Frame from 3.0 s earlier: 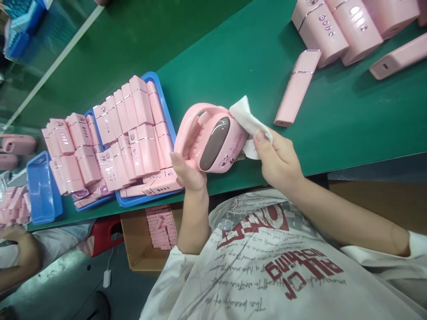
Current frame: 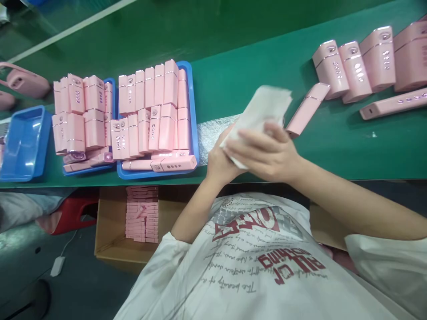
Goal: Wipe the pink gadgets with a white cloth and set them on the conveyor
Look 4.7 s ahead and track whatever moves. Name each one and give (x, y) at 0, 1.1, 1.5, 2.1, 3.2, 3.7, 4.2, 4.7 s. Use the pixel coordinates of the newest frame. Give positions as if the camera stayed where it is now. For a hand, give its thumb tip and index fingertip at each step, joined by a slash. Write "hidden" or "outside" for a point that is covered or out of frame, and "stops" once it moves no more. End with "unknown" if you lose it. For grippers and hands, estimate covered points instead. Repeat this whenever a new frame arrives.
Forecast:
pink speaker with handle: (239, 147) (275, 115) (278, 107) (282, 97) outside outside outside outside
white cloth: (260, 120) (313, 76) (280, 128) (296, 128) (301, 74) (286, 42) (290, 42) (298, 43)
pink rectangular microphone: (308, 109) (308, 109) (308, 109) (327, 90) (292, 31) outside outside outside
left hand: (254, 149)/(237, 128) (227, 122)/(243, 117) unknown
right hand: (236, 160)/(226, 153) (323, 106)/(299, 60) (241, 160)/(237, 137) (322, 54)/(274, 84) (287, 59)/(277, 57) (275, 19)/(277, 7) unknown

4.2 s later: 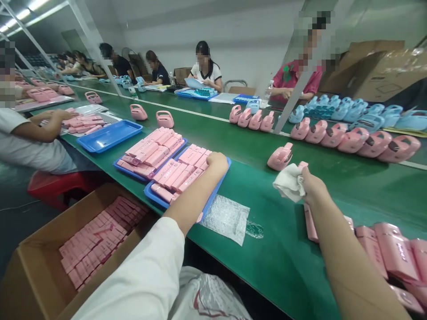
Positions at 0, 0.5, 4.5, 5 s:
pink rectangular microphone: hidden (246, 164) (260, 198) (262, 199)
left hand: (230, 155)/(225, 153) (251, 168)/(245, 163) (266, 189)/(270, 196) (258, 181)/(278, 197)

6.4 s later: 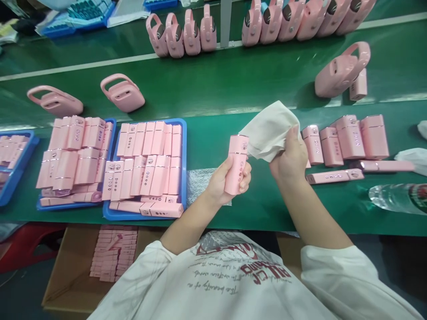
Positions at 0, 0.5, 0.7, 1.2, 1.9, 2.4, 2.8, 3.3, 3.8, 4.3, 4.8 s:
white cloth: (270, 130) (250, 138) (238, 163) (262, 144) (245, 157) (263, 145) (260, 143) (284, 136) (277, 137) (268, 144) (247, 153)
pink rectangular microphone: (236, 164) (237, 168) (234, 159) (238, 162) (237, 159) (236, 157) (242, 158) (256, 146) (271, 145) stops
pink speaker with handle: (124, 93) (124, 93) (124, 93) (124, 93) (124, 93) (124, 93) (124, 93) (124, 93) (174, 71) (207, 112) (234, 184)
left hand: (233, 151)/(246, 163) (214, 151)/(242, 161) (207, 151)/(242, 158) (225, 149)/(245, 164) (208, 152)/(243, 155) (227, 149)/(250, 154) (231, 146)/(253, 155) (263, 147)/(261, 146) (202, 70)/(191, 57) (188, 101)/(191, 103) (230, 176)/(236, 159)
right hand: (299, 124)/(276, 125) (242, 168)/(229, 152) (238, 181)/(224, 167) (271, 140)/(255, 135) (234, 181)/(222, 171) (288, 128)/(269, 134) (263, 149)/(248, 138) (309, 126)/(287, 132) (300, 129)/(291, 123) (274, 136)/(277, 128) (250, 151)/(242, 148)

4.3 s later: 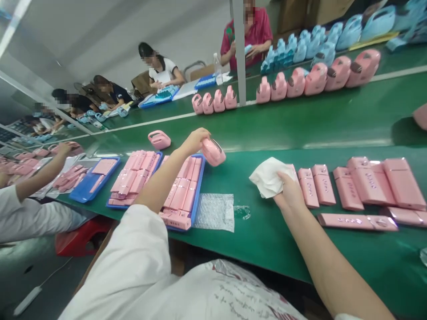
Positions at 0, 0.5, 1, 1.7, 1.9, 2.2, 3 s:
white cloth: (270, 177) (247, 182) (237, 193) (228, 204) (227, 195) (235, 183) (250, 185)
pink speaker with handle: (213, 151) (227, 204) (222, 204) (214, 200) (212, 202) (211, 210) (222, 208)
left hand: (208, 142)/(210, 144) (226, 197)/(233, 184) (225, 196)/(229, 183) (214, 191)/(220, 180) (214, 191)/(219, 180) (221, 193)/(218, 177) (220, 189)/(219, 167)
right hand: (276, 170)/(277, 164) (248, 180)/(244, 177) (231, 212)/(228, 191) (215, 218)/(218, 194) (217, 212)/(220, 188) (240, 174)/(229, 178) (248, 186)/(232, 178)

